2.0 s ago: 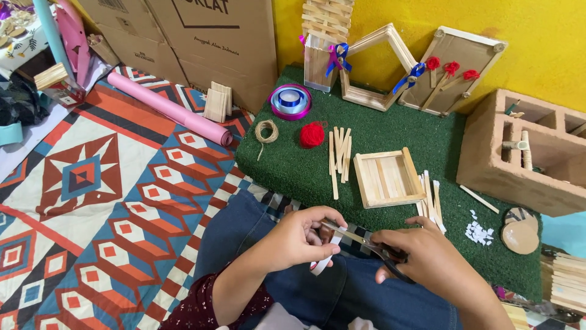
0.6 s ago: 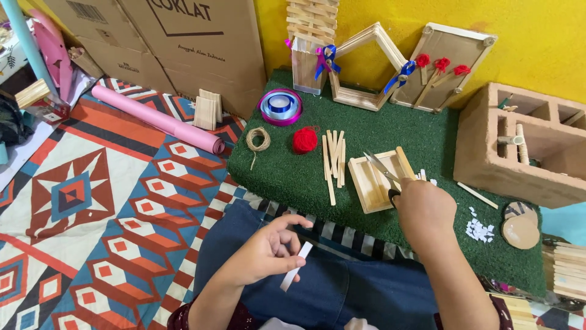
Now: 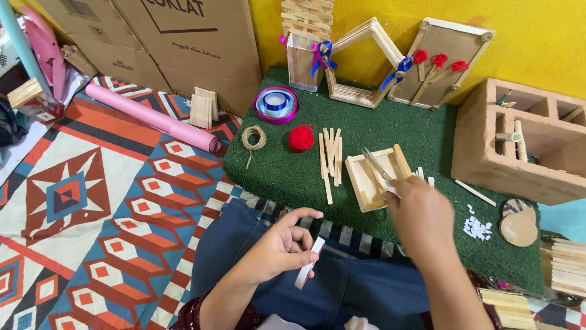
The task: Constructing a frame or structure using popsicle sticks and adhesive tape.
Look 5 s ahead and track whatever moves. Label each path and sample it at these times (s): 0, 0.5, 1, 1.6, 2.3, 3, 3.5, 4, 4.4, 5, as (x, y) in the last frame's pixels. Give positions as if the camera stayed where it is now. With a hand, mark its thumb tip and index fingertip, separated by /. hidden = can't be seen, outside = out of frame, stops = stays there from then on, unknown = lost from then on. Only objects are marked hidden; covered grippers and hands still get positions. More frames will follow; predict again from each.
roll of white adhesive tape: (309, 262) (308, 261) (291, 236) (298, 230) (310, 265) (309, 264) (308, 266) (308, 255) (310, 230) (313, 235)
wooden popsicle stick: (327, 182) (327, 182) (322, 176) (311, 235) (318, 278) (317, 278) (315, 278) (323, 262) (366, 207) (367, 197)
left hand: (314, 259)/(320, 216) (314, 258)/(314, 213) (289, 230)/(287, 201) (310, 236)/(312, 221) (321, 280)/(333, 256) (320, 281)/(332, 254) (317, 282)/(331, 254) (322, 266)/(330, 237) (310, 248)/(318, 212) (313, 244)/(314, 217)
right hand: (389, 195)/(395, 187) (320, 224)/(322, 222) (332, 204)/(333, 194) (314, 276)/(316, 262) (347, 254)/(346, 248) (341, 253)/(342, 250) (336, 249)/(344, 245) (343, 256)/(344, 243) (366, 229)/(370, 213) (403, 203)/(405, 193)

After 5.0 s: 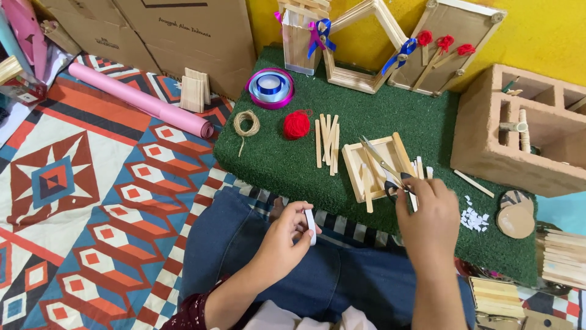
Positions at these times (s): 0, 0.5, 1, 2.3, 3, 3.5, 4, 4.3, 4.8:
black-handled scissors: (388, 171) (401, 158) (377, 247) (365, 267) (400, 165) stops
roll of white adhesive tape: (309, 225) (312, 219) (320, 245) (327, 269) (321, 253) (324, 255) (319, 247) (321, 247) (320, 236)
wooden popsicle stick: (367, 189) (367, 189) (367, 189) (367, 189) (367, 189) (367, 189) (367, 189) (368, 185) (315, 226)
left hand: (309, 235)/(310, 207) (311, 233)/(313, 191) (319, 241)/(330, 222) (330, 276)/(343, 258) (315, 255)/(324, 220) (320, 254)/(330, 219) (320, 245)/(321, 204) (318, 243)/(330, 221) (319, 233)/(327, 226)
right hand: (404, 193)/(406, 183) (412, 188)/(415, 160) (369, 283)/(369, 250) (389, 296)/(374, 265) (402, 187)/(418, 178) (349, 224)/(350, 214) (362, 215)/(367, 209) (373, 205)/(369, 198) (336, 261)/(347, 248)

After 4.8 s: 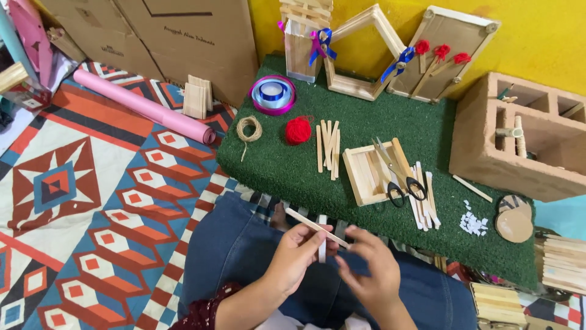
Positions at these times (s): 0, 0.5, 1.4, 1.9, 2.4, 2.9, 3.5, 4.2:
black-handled scissors: (396, 172) (396, 172) (396, 172) (396, 172) (396, 172) (396, 172) (396, 172) (410, 170)
roll of white adhesive tape: (322, 238) (324, 240) (330, 243) (337, 243) (340, 243) (337, 237) (337, 257) (325, 244)
wooden popsicle stick: (318, 228) (317, 240) (324, 283) (383, 219) (433, 202) stops
left hand: (322, 235)/(330, 229) (329, 243)/(332, 237) (340, 278)/(339, 275) (340, 262)/(346, 235) (339, 263)/(346, 245) (342, 270)/(351, 230) (339, 264)/(347, 250) (324, 250)/(332, 225)
right hand: (338, 263)/(350, 250) (347, 249)/(346, 245) (347, 264)/(357, 263) (400, 245)/(405, 237) (434, 226)/(451, 217) (351, 261)/(354, 243) (379, 240)/(396, 225) (422, 199)/(424, 185)

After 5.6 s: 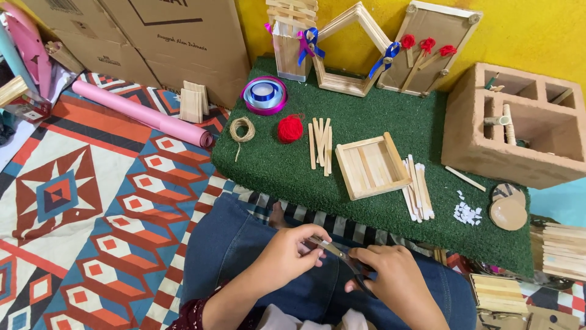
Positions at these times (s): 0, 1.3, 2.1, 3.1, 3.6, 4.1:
black-handled scissors: (346, 259) (344, 255) (379, 170) stops
roll of white adhesive tape: (311, 246) (312, 240) (308, 251) (303, 237) (286, 237) (286, 224)
wooden popsicle stick: hidden hidden hidden (326, 156) (328, 153) (288, 226)
left hand: (316, 257)/(328, 243) (313, 261)/(323, 252) (308, 258)/(316, 233) (300, 235)/(269, 187) (289, 228)/(296, 205) (291, 221)/(293, 199)
right hand: (347, 291)/(353, 258) (354, 285)/(358, 248) (389, 194)/(397, 185) (316, 202)/(314, 195) (334, 177)/(334, 158) (303, 265)/(307, 242)

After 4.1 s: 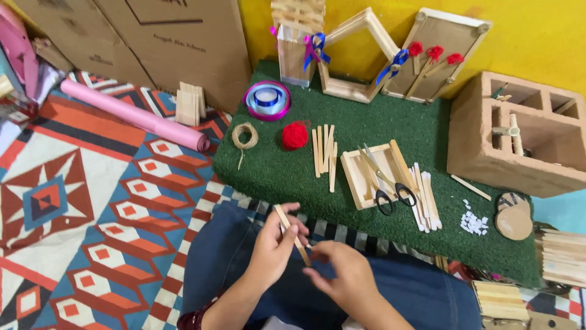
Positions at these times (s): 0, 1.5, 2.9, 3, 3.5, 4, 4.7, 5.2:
black-handled scissors: (385, 180) (385, 180) (385, 180) (385, 180) (382, 177) (383, 176) (367, 267) (350, 273)
roll of white adhesive tape: (291, 233) (317, 259) (303, 230) (303, 232) (295, 229) (313, 244) (319, 256) (321, 272)
wooden popsicle stick: (293, 235) (331, 261) (339, 235) (357, 220) (368, 196) stops
left hand: (296, 229)/(297, 206) (330, 273)/(333, 259) (313, 244)/(311, 211) (307, 243)/(303, 215) (304, 248)/(310, 245) (310, 249)/(316, 233) (316, 255)/(324, 235) (322, 276)/(334, 261)
right hand: (309, 275)/(313, 251) (346, 259)/(340, 254) (339, 252)/(342, 233) (358, 232)/(361, 217) (390, 191)/(393, 188) (393, 198)/(400, 181) (360, 305)/(371, 270) (356, 315)/(359, 278)

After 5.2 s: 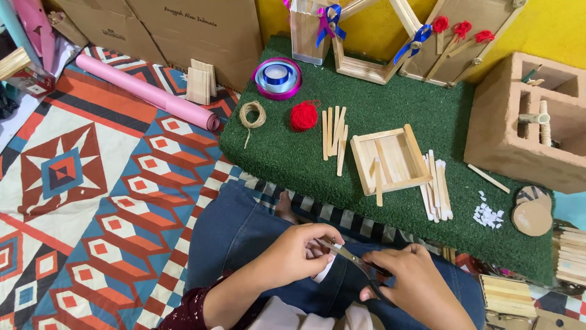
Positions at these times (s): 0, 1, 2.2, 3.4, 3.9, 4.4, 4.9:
black-handled scissors: (355, 261) (413, 226) (410, 165) stops
roll of white adhesive tape: (325, 258) (316, 244) (333, 250) (332, 238) (333, 227) stops
wooden popsicle stick: (378, 182) (378, 182) (378, 182) (323, 228) (323, 235) (326, 251) (321, 234)
left hand: (326, 262)/(339, 248) (310, 247)/(319, 223) (330, 250)/(338, 219) (336, 237)/(339, 233) (345, 242)/(345, 237) (352, 252)/(350, 251) (346, 244)/(346, 241)
right hand: (358, 302)/(364, 266) (401, 255)/(415, 217) (346, 228)/(347, 224) (349, 260)/(361, 257) (355, 254)/(355, 252) (355, 253)/(358, 250) (350, 259)/(353, 248)

